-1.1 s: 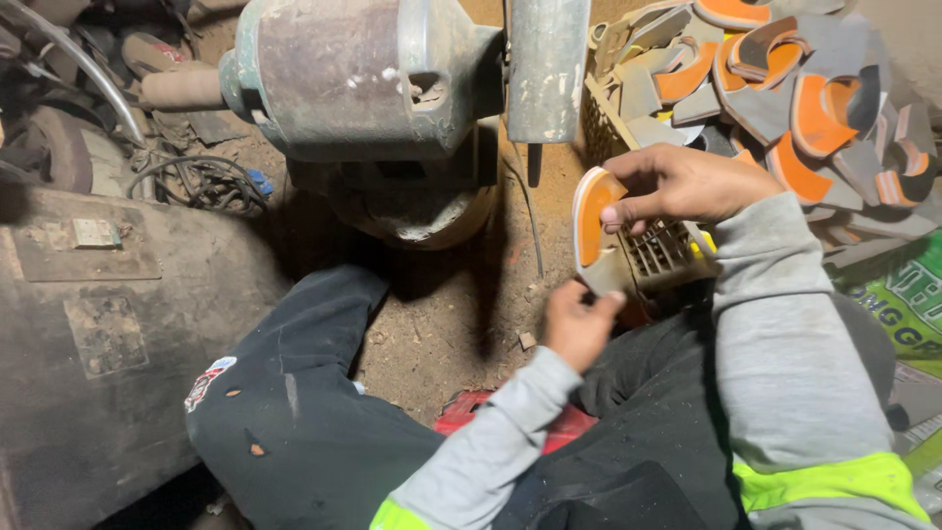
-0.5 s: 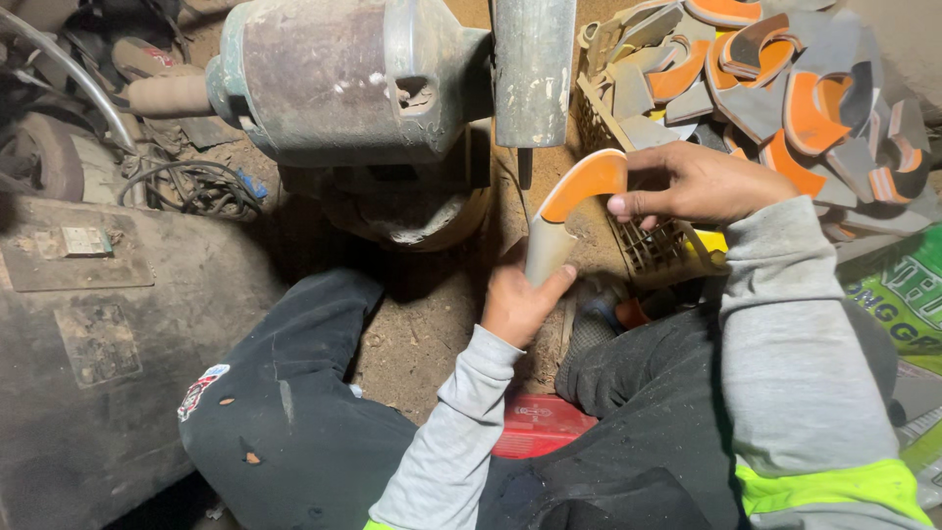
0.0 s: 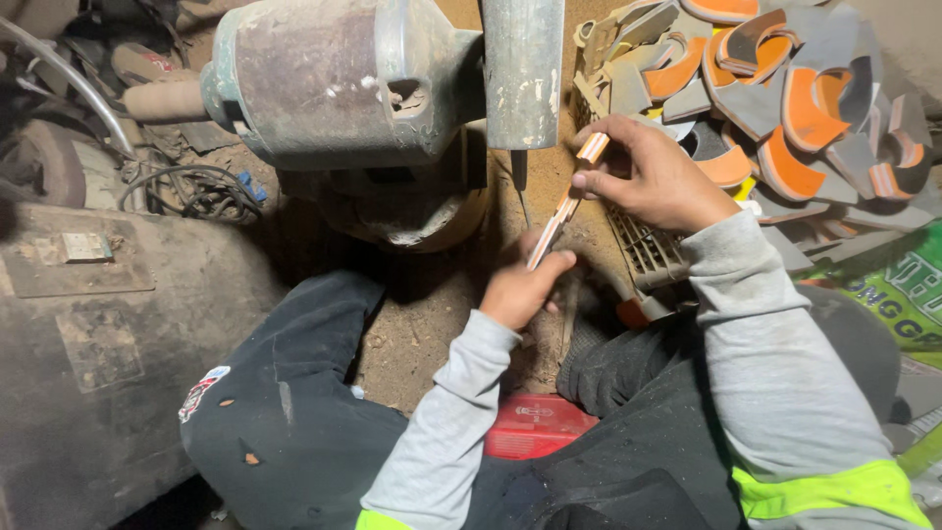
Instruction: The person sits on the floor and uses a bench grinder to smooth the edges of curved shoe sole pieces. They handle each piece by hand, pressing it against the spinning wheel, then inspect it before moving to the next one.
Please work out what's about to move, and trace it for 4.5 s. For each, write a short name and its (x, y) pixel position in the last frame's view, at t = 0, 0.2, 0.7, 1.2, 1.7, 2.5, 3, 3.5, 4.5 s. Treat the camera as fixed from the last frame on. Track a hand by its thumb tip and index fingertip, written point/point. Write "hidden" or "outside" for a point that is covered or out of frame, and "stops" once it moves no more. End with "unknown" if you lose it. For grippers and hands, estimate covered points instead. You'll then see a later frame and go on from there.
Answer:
curved orange and gray sole piece: (567, 203) (552, 193) (544, 181) (539, 181) (535, 190) (517, 208) (538, 190) (536, 189) (514, 218)
left hand: (562, 257)/(566, 244) (540, 235)/(534, 228) (535, 222)/(531, 221) (532, 219)/(527, 219) (515, 227)/(510, 214) (475, 252)/(480, 256) (529, 231)/(526, 218) (528, 223)/(522, 211) (478, 254)/(479, 262)
right hand: (576, 183)/(576, 146) (562, 183)/(576, 135) (559, 160)/(577, 108) (556, 155)/(574, 101) (547, 165)/(564, 120) (534, 196)/(555, 167) (558, 167)/(578, 120) (548, 155)/(568, 105) (532, 204)/(555, 178)

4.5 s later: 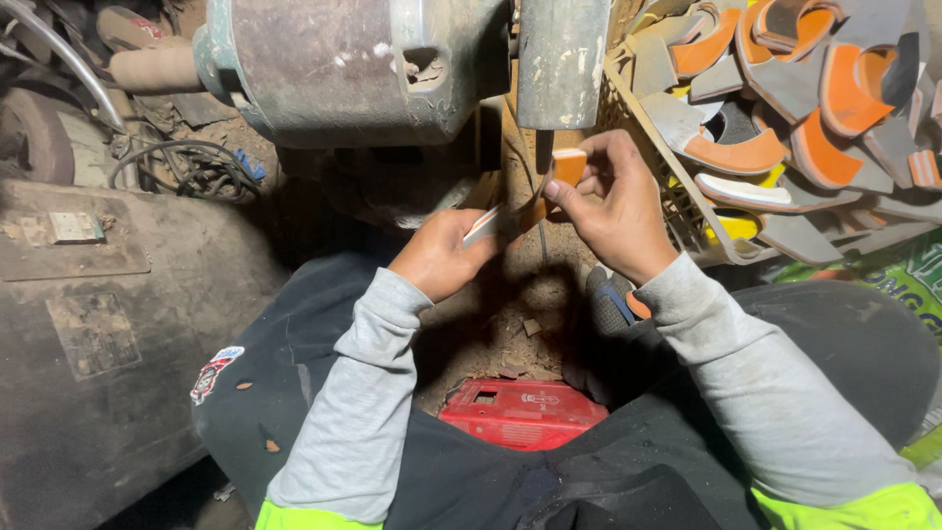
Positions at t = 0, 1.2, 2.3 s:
curved orange and gray sole piece: (530, 203) (551, 178) (533, 186)
left hand: (491, 240)/(492, 249) (516, 228)/(520, 212) (485, 240)/(488, 215)
right hand: (549, 188)/(576, 160) (566, 144)/(594, 95) (569, 202)/(583, 160)

